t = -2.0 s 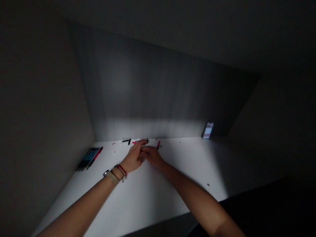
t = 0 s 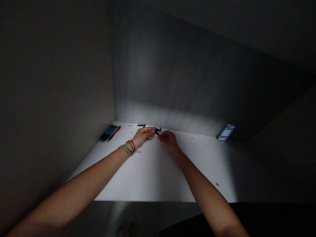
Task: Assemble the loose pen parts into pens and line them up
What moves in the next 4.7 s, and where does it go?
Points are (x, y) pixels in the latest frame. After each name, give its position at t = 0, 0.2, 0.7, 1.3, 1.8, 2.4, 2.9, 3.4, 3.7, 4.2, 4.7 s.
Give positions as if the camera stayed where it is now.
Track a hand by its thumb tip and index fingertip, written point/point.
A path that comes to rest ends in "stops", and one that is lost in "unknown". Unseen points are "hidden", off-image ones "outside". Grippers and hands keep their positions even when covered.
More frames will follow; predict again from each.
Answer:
red pen with black grip: (159, 135) (158, 140) (154, 143) (156, 140) (155, 139) (154, 140) (155, 143) (156, 141) (154, 141) (155, 140) (160, 135)
left hand: (156, 131)/(156, 129) (155, 132)/(155, 129) (153, 133)/(152, 135) (154, 134)/(150, 134) (153, 134)/(152, 133) (154, 135)/(152, 130) (153, 133)/(149, 131) (154, 133)/(151, 128) (152, 133)/(148, 128) (153, 133)/(150, 129) (128, 126)/(130, 123)
right hand: (157, 137)/(161, 137) (156, 138)/(158, 138) (152, 138)/(153, 138) (155, 137)/(155, 138) (155, 137)/(154, 137) (154, 136)/(153, 136) (154, 138)/(153, 138) (154, 136)/(152, 136) (152, 136)/(152, 136) (154, 137)/(152, 136) (159, 132)/(158, 131)

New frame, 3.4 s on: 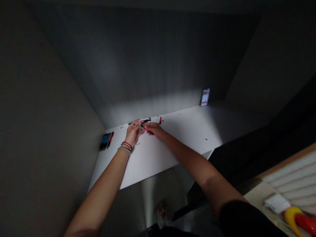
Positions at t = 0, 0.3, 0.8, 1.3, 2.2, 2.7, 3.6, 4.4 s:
red pen with black grip: (148, 130) (147, 130) (147, 129) (150, 124) stops
left hand: (142, 124)/(140, 121) (141, 125)/(137, 123) (142, 124)/(139, 122) (119, 128)/(120, 126) (126, 130)/(125, 130) (129, 130)/(126, 125) (135, 132)/(138, 130) (136, 131)/(139, 129)
right hand: (144, 127)/(144, 127) (143, 127)/(144, 128) (145, 127)/(144, 127) (148, 121)/(147, 121) (151, 122)/(153, 121) (150, 122)/(152, 122) stops

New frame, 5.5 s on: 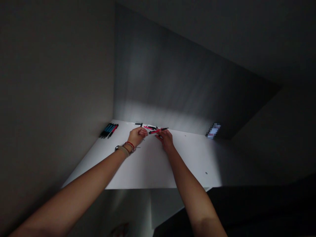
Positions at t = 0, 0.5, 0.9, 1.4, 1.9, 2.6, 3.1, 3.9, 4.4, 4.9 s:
red pen with black grip: (158, 131) (157, 130) (155, 131) (154, 132) (153, 132) (151, 130) (150, 130) (150, 129) (149, 129) (150, 132)
left hand: (144, 133)/(147, 132) (145, 134)/(147, 132) (144, 133)/(146, 131) (144, 133)/(146, 132) (144, 133)/(146, 132) (142, 129)/(144, 127) (140, 128)/(142, 126) (142, 126)/(141, 125) (143, 126)/(143, 125) (152, 131)/(153, 132)
right hand: (159, 130)/(161, 131) (159, 131)/(160, 130) (157, 131)/(160, 129) (156, 131)/(158, 131) (159, 130)/(161, 128) (160, 130)/(160, 133) (158, 132)/(159, 134) (158, 131)/(159, 135) (158, 131)/(158, 133) (153, 137)/(152, 132)

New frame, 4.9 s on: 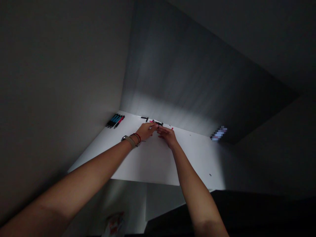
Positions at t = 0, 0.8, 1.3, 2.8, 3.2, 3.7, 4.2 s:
red pen with black grip: (156, 127) (137, 113) hidden (124, 120) stops
left hand: (158, 126)/(159, 128) (134, 115)/(140, 110) (132, 121)/(133, 120) (142, 124)/(142, 122) (141, 121)/(138, 120) (139, 121)/(142, 117) (141, 122)/(144, 119)

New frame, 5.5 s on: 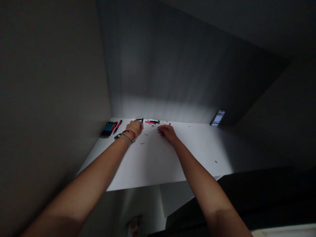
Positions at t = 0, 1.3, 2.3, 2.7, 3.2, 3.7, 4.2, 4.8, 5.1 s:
left hand: (142, 128)/(142, 129) (136, 125)/(138, 125) (133, 132)/(136, 129) (133, 130)/(135, 131) (129, 126)/(133, 126) (134, 125)/(136, 123) (144, 123)/(143, 124) (138, 120)/(141, 119) (136, 122)/(136, 120)
right hand: (159, 128)/(158, 129) (159, 128)/(160, 129) (156, 135)/(155, 135) (154, 134)/(154, 135) (154, 131)/(154, 134) (155, 126)/(153, 132) (152, 130)/(153, 134) (155, 128)/(156, 133) (172, 125)/(172, 125)

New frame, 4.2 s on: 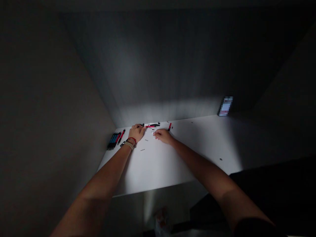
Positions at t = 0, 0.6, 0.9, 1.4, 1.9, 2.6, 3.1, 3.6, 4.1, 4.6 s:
short black pen part: (143, 125) (139, 122) (136, 125) (136, 128) (144, 133) (147, 134) (147, 133) (147, 134) (148, 132) (150, 131)
left hand: (145, 127)/(145, 128) (138, 127)/(141, 125) (136, 129)/(136, 128) (140, 130)/(137, 128) (150, 135)/(148, 133) (152, 135)/(150, 133) (151, 134)/(149, 133) (147, 130)/(144, 140) (151, 134)/(148, 133) (149, 131)/(150, 134)
right hand: (153, 133)/(155, 137) (156, 131)/(157, 135) (173, 124)/(173, 124) (172, 127)/(172, 127) (155, 134)/(154, 133) (153, 134)/(152, 134) (153, 134)/(152, 134) (151, 134)/(151, 136) (152, 129)/(155, 136) (153, 128)/(157, 135)

